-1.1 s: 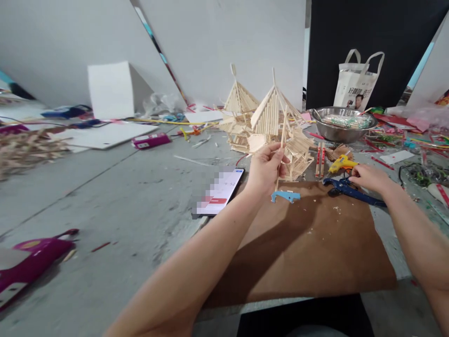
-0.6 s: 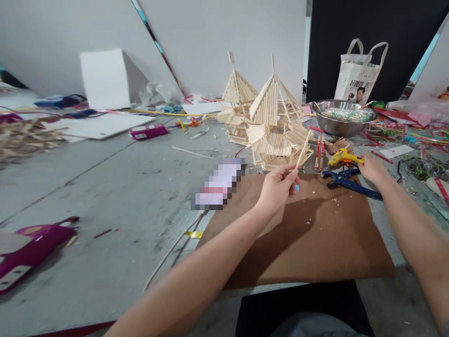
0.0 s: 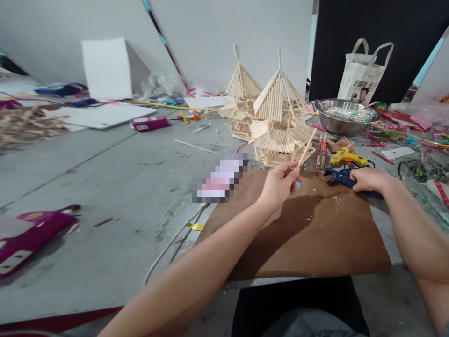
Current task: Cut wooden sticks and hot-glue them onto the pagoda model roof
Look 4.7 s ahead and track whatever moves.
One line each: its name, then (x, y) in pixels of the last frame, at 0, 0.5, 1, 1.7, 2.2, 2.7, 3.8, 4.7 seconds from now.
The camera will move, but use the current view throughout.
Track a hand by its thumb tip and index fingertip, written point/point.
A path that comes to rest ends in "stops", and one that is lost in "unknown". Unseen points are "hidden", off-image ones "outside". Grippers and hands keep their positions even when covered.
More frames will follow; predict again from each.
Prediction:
thin wooden stick: (306, 151) (307, 152) (308, 153) (310, 151) (319, 158) (322, 160) (334, 169) (315, 153)
blue pipe cutter: (349, 181) (351, 182) (351, 182) (351, 165) (382, 117) (381, 125) (340, 153) (321, 171)
yellow hot glue gun: (347, 156) (345, 156) (365, 146) (359, 156) stops
left hand: (301, 169)/(301, 166) (302, 171)/(301, 167) (302, 172)/(303, 168) (295, 171)/(301, 166) (295, 175)/(304, 168) (298, 177)/(305, 171) (313, 186)/(320, 182) (294, 171)/(301, 167)
right hand: (355, 189)/(355, 185) (358, 162)/(359, 165) (378, 153)/(383, 152) (363, 172)/(363, 170) (378, 137)/(385, 146) (366, 148)/(370, 146) (339, 175)/(335, 170) (328, 184)/(319, 166)

